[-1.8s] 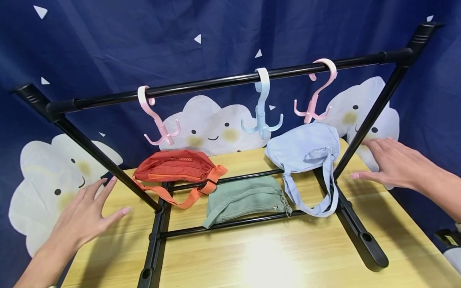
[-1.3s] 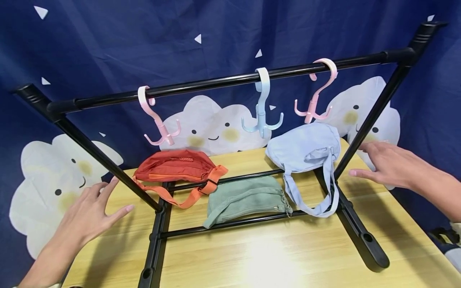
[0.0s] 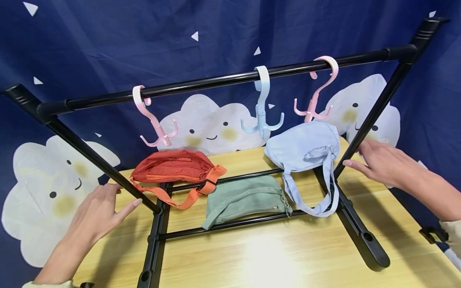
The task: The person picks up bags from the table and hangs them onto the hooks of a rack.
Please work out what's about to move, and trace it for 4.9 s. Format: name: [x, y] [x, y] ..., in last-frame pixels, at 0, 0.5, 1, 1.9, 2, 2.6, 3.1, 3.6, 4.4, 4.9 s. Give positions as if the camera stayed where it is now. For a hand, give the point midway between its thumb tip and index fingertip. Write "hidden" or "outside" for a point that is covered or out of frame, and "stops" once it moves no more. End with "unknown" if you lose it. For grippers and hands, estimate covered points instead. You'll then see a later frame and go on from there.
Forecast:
left hand: [128, 195] [132, 192] [135, 193] [138, 193] [137, 193] [136, 195] [135, 194] [135, 196] [133, 196] [132, 200]

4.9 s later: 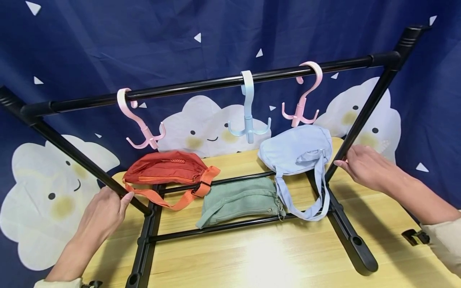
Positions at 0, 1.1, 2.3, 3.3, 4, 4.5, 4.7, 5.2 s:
left hand: [122, 202] [123, 201] [135, 208] [180, 185] [215, 182] [237, 186] [245, 188] [258, 192]
right hand: [339, 161] [339, 161] [339, 171] [318, 192] [314, 204] [311, 209] [311, 211] [313, 214]

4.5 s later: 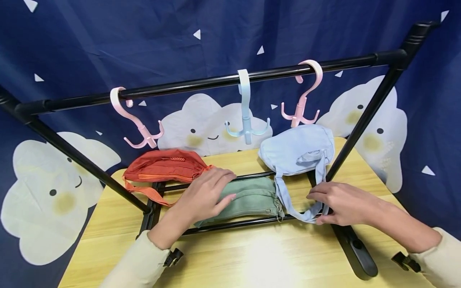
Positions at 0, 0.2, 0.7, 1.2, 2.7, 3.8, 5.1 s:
left hand: [235, 186] [243, 188] [257, 193] [274, 203] [300, 216] [297, 205] [289, 187]
right hand: [311, 211] [310, 213] [313, 216] [315, 220] [317, 220] [311, 214] [313, 190]

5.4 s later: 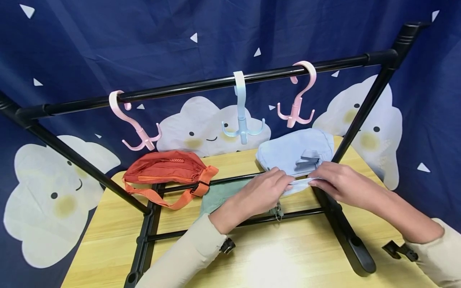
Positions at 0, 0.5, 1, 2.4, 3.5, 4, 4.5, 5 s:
light blue waist bag: [296, 154] [298, 157] [299, 157] [302, 158] [302, 162] [300, 165] stops
left hand: [292, 184] [293, 181] [291, 175] [290, 150] [290, 133] [287, 126] [286, 118] [284, 111]
right hand: [311, 184] [312, 177] [314, 171] [321, 147] [329, 125] [328, 112] [329, 103] [327, 98]

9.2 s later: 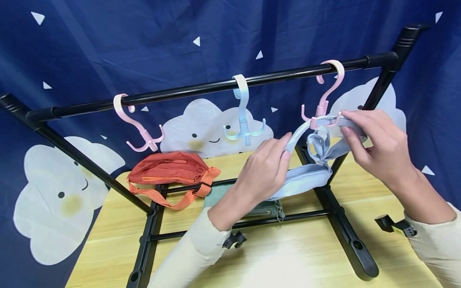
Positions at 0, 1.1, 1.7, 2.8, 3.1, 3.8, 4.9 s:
light blue waist bag: [300, 175] [295, 178] [290, 178] stops
left hand: [288, 142] [264, 158] [250, 162] [229, 177] [225, 182] [218, 190] [221, 199]
right hand: [346, 120] [350, 128] [324, 162] [267, 207] [256, 213] [242, 218] [231, 211]

